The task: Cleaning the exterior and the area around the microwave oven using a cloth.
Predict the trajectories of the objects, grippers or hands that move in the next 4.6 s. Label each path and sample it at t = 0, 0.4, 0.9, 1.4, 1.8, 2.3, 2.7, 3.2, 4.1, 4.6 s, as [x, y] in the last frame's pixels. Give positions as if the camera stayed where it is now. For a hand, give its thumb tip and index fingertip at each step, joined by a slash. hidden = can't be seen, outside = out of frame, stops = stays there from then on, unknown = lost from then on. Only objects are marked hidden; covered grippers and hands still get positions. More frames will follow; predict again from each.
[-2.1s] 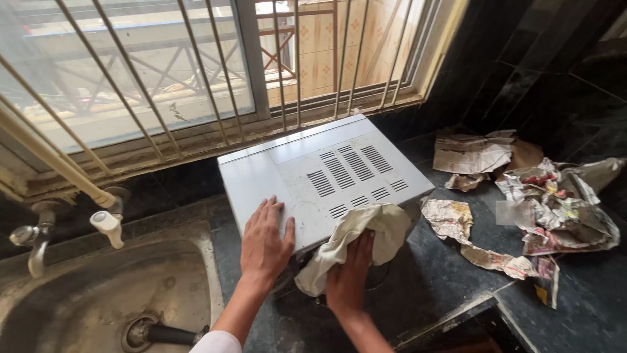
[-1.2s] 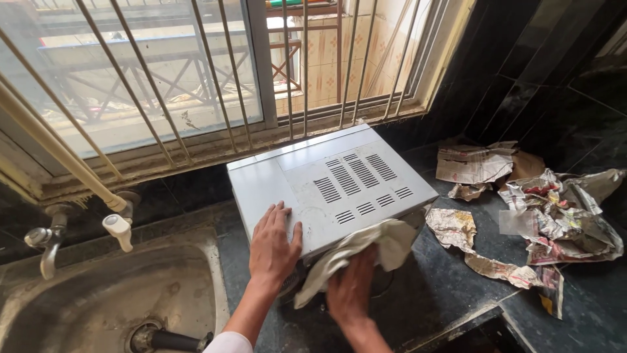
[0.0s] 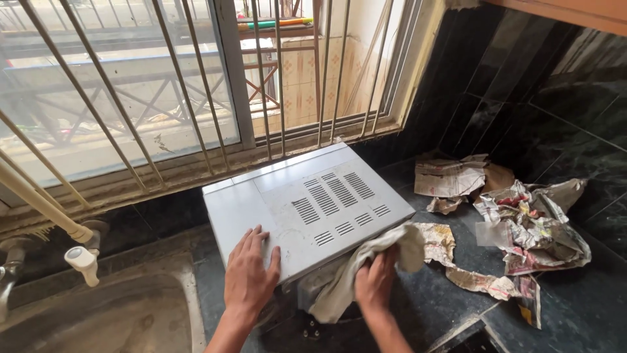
off-white cleaning cloth: [367, 263] [388, 250] [348, 277] [317, 209] [306, 223] [318, 236] [349, 232] [388, 236] [293, 327] [279, 330]
left hand: [276, 248]/[264, 234] [276, 248]/[265, 234] [276, 247]/[264, 232] [275, 250]/[263, 235] [275, 253]/[262, 238] [262, 248]/[262, 237] [261, 248]/[262, 235] [262, 249]/[260, 237] [260, 256]/[258, 243] [261, 260]/[259, 246]
right hand: [366, 259]/[385, 237] [382, 241]/[404, 225] [362, 289]/[368, 265] [317, 248]/[308, 223] [315, 216]/[316, 193] [299, 246]/[303, 215] [327, 241]/[333, 220] [368, 251]/[391, 239] [327, 288]/[330, 278] [275, 298]/[257, 286]

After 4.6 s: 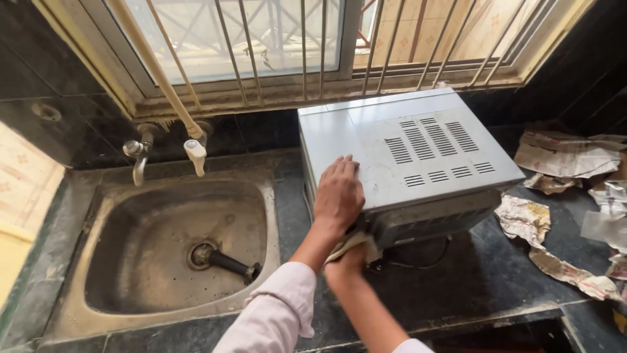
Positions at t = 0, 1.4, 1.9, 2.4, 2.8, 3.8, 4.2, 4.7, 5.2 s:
off-white cleaning cloth: [353, 245] [375, 231] [446, 202] [476, 208] [496, 201] [480, 204] [422, 235] [401, 244] [397, 248]
right hand: [354, 218]/[339, 204] [401, 219]/[377, 208] [430, 213]/[440, 197] [446, 202]/[468, 196] [457, 204]/[465, 199] [451, 205]/[449, 208] [397, 238]/[397, 235] [425, 230]/[414, 227] [415, 235]/[385, 234]

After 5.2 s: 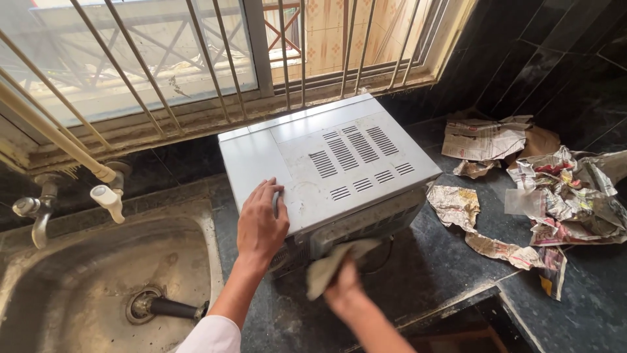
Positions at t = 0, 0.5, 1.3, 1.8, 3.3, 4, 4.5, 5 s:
off-white cleaning cloth: [338, 263] [321, 266] [355, 210] [407, 227] [407, 227] [373, 249] [367, 253] [368, 255]
right hand: [353, 247]/[326, 250] [353, 241]/[333, 231] [342, 230]/[370, 206] [409, 221]/[413, 214] [406, 223]/[401, 215] [375, 236]/[374, 232] [379, 231]/[358, 224] [389, 229]/[363, 222]

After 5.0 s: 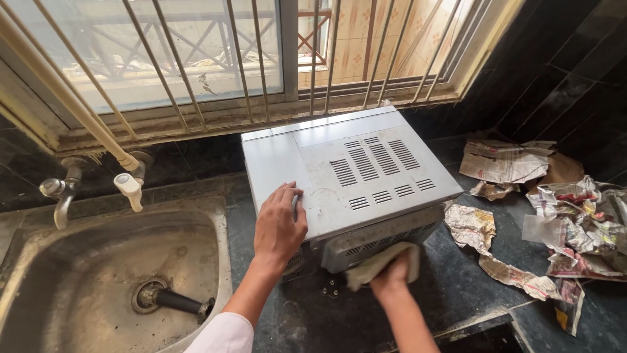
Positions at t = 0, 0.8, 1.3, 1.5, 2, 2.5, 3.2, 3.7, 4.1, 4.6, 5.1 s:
off-white cleaning cloth: [384, 263] [397, 241] [424, 225] [406, 236] [421, 232] [433, 224] [324, 198] [338, 180] [383, 172] [357, 185] [396, 173]
left hand: [297, 203]/[299, 195] [298, 203]/[298, 193] [297, 203]/[298, 193] [299, 203]/[299, 194] [298, 203]/[299, 193] [299, 203]/[299, 194] [295, 206]/[293, 187] [280, 210]/[285, 179] [280, 208]/[284, 181] [281, 207]/[284, 182] [278, 211]/[289, 185]
right hand: [409, 238]/[381, 230] [354, 242]/[384, 230] [382, 231]/[392, 220] [372, 240]/[374, 235] [378, 239]/[387, 230] [405, 220]/[412, 213] [310, 233]/[309, 208] [324, 201]/[333, 171] [364, 191]/[374, 166] [334, 186]/[343, 158] [367, 178]/[375, 160]

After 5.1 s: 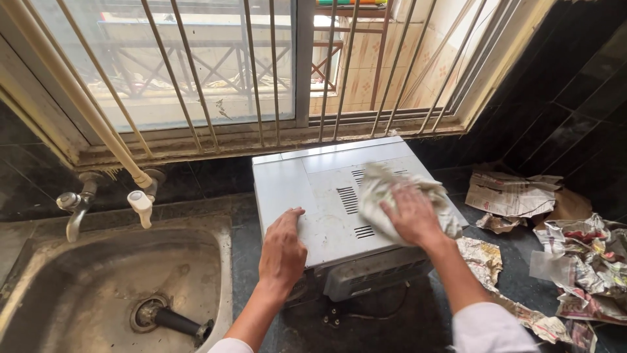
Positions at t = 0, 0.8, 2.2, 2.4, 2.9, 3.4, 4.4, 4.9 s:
off-white cleaning cloth: [404, 204] [377, 210] [424, 194] [428, 215] [412, 218] [411, 225] [403, 192] [404, 179]
left hand: [286, 236]/[298, 210] [287, 236]/[300, 215] [312, 227]/[278, 206] [313, 228]/[275, 205] [312, 229]/[277, 208] [310, 229]/[276, 208] [312, 227]/[269, 208] [312, 225]/[268, 206]
right hand: [374, 206]/[383, 190] [355, 212]/[373, 190] [422, 193]/[430, 175] [406, 215]/[413, 193] [395, 218]/[407, 197] [386, 225]/[403, 204] [380, 189]/[393, 170] [379, 176]/[393, 159]

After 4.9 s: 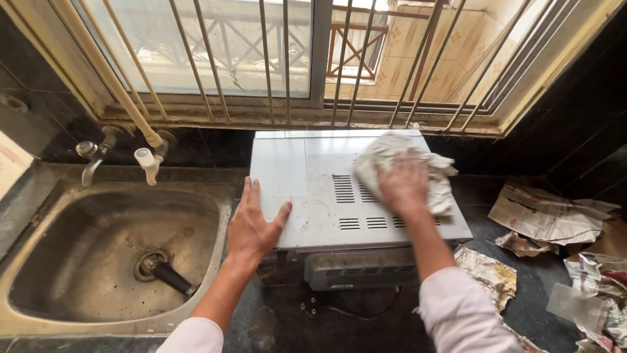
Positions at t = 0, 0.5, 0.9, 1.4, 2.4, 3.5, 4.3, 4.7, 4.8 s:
off-white cleaning cloth: [404, 176] [414, 178] [341, 230] [348, 191] [376, 195] [410, 198] [339, 204] [394, 199] [388, 196]
left hand: [290, 207]/[252, 181] [286, 206]/[251, 182] [288, 206]/[252, 182] [285, 207]/[250, 184] [266, 205]/[254, 184] [266, 203]/[253, 182] [263, 204]/[250, 184] stops
right hand: [375, 169]/[397, 154] [388, 169]/[407, 152] [314, 241]/[321, 202] [321, 188]/[340, 165] [348, 193]/[370, 170] [387, 193]/[400, 173] [310, 203]/[331, 174] [370, 188]/[388, 172] [363, 186]/[384, 170]

